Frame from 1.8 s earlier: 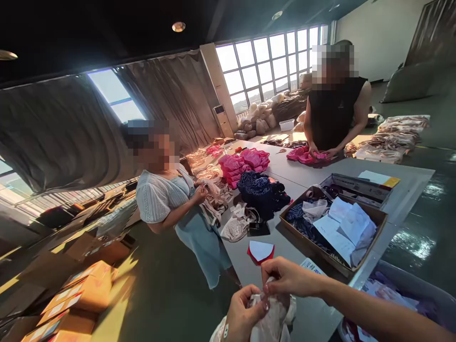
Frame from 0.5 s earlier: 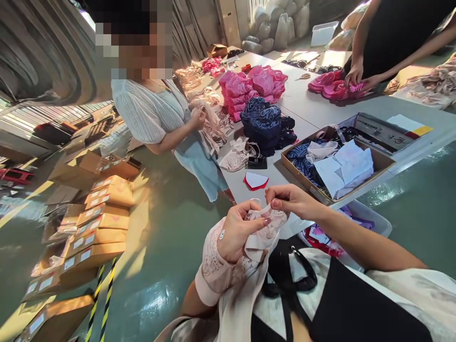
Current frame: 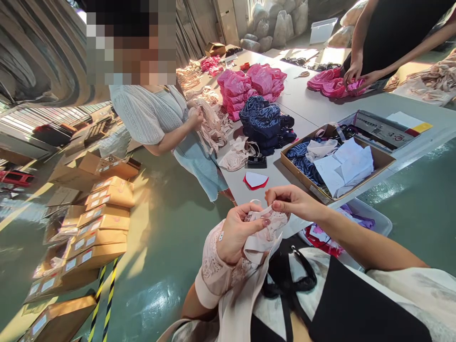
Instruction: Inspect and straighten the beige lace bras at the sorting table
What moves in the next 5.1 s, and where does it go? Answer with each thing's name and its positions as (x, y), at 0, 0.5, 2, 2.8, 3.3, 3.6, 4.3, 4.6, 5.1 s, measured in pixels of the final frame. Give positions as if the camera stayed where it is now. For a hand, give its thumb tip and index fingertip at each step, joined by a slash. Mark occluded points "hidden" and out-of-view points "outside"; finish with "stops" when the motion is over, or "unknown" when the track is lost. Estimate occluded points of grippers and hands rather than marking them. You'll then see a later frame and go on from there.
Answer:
beige lace bra: (222, 262) (222, 261) (219, 259) (216, 213) (209, 199) (210, 212) (229, 233) (227, 247) (229, 252)
beige lace bra: (267, 234) (267, 232) (270, 227) (261, 193) (244, 171) (251, 192) (269, 230) (267, 232) (273, 230)
left hand: (274, 221)/(264, 218) (274, 222)/(261, 219) (268, 212)/(264, 212) (250, 186)/(242, 186) (237, 169)/(229, 172) (247, 180)/(240, 187) (264, 214)/(262, 221) (267, 217)/(261, 223) (275, 221)/(266, 218)
right hand: (272, 204)/(275, 210) (273, 205)/(274, 211) (271, 197)/(275, 204) (249, 180)/(254, 180) (235, 165)/(238, 165) (247, 179)/(246, 181) (265, 215)/(272, 219) (262, 214)/(270, 219) (274, 209)/(279, 217)

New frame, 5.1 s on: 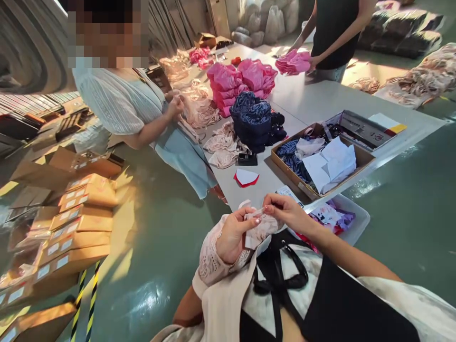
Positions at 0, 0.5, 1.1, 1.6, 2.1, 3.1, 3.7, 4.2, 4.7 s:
beige lace bra: (217, 252) (215, 257) (216, 255) (215, 254) (214, 254) (236, 207) (244, 219) (246, 226) (251, 230)
beige lace bra: (262, 228) (266, 230) (266, 230) (267, 228) (265, 227) (272, 217) (273, 216) (275, 220) (276, 224)
left hand: (264, 219)/(255, 216) (269, 224)/(255, 226) (271, 223)/(254, 227) (270, 222)/(257, 224) (269, 221)/(257, 222) (242, 209)/(247, 213) (253, 214)/(245, 220) (256, 221)/(251, 221) (258, 221)/(248, 220)
right hand: (263, 207)/(268, 215) (267, 209)/(272, 216) (266, 208)/(271, 215) (267, 206)/(271, 213) (266, 206)/(271, 213) (247, 200)/(255, 204) (252, 221)/(255, 216) (255, 220)/(258, 219) (258, 208)/(267, 211)

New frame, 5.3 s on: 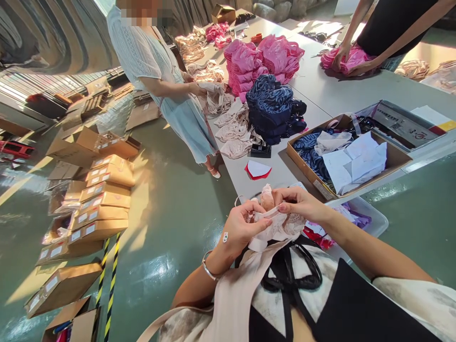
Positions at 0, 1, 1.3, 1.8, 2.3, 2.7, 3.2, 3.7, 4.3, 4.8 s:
left hand: (274, 221)/(264, 220) (275, 223)/(267, 221) (274, 224)/(267, 223) (274, 225)/(264, 224) (273, 223)/(265, 223) (274, 225)/(266, 225) (273, 225)/(267, 224) (274, 225)/(267, 223) (274, 225)/(269, 224) (260, 217)/(257, 223)

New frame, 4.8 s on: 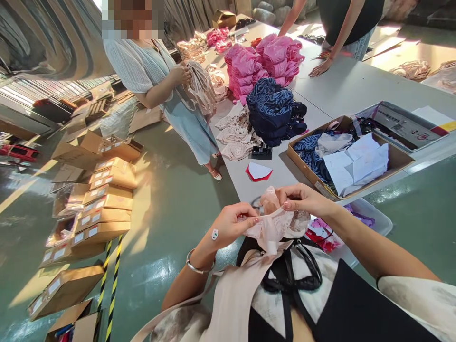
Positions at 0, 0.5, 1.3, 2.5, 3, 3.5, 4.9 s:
beige lace bra: (265, 233) (265, 232) (265, 232) (253, 204) (251, 222) (254, 228) (243, 200)
beige lace bra: (296, 221) (296, 222) (301, 226) (289, 204) (297, 215) (299, 218) (281, 191)
left hand: (261, 219)/(258, 225) (261, 227)/(259, 224) (261, 226)/(258, 223) (255, 188)/(246, 193) (254, 206)/(244, 208) (256, 215)/(247, 213) (241, 189)/(237, 188)
right hand: (283, 206)/(292, 210) (285, 206)/(294, 210) (281, 215)/(280, 219) (263, 196)/(274, 192) (274, 207)/(265, 210) (277, 212)/(269, 216) (258, 184)/(253, 185)

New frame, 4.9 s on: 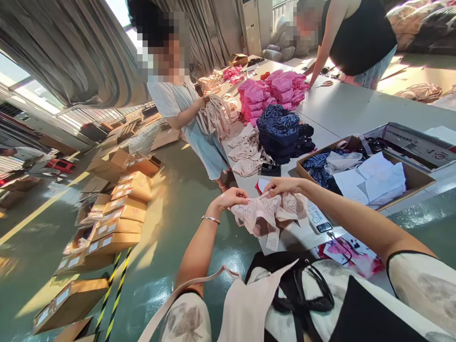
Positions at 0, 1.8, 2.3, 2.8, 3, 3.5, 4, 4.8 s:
beige lace bra: (253, 215) (239, 214) (234, 203) (243, 189) (254, 220) (263, 231) (262, 243) (261, 249)
beige lace bra: (290, 207) hidden hidden (285, 246) (277, 227) (276, 225) (280, 232) (283, 237)
left hand: (251, 204)/(247, 203) (231, 207)/(231, 210) (228, 196)/(227, 199) (250, 194)/(244, 196) (269, 204)/(262, 215) (271, 223)/(263, 215) (272, 231)/(265, 227) (269, 242)/(262, 233)

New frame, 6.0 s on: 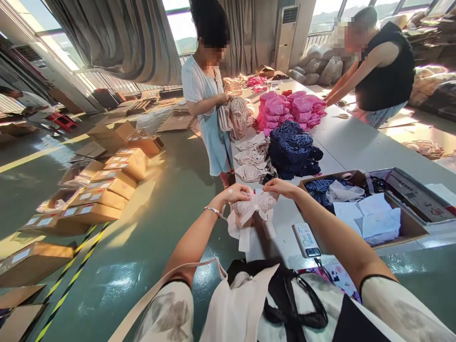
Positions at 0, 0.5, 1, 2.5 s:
beige lace bra: (242, 210) (241, 209) (242, 205) (249, 256)
beige lace bra: (264, 206) (263, 204) (262, 204) (271, 253)
left hand: (251, 201)/(247, 198) (249, 202)/(246, 197) (247, 197)/(243, 192) (268, 252)/(244, 246)
right hand: (259, 192)/(264, 195) (260, 200)/(262, 198) (260, 194)/(257, 194) (263, 234)/(258, 235)

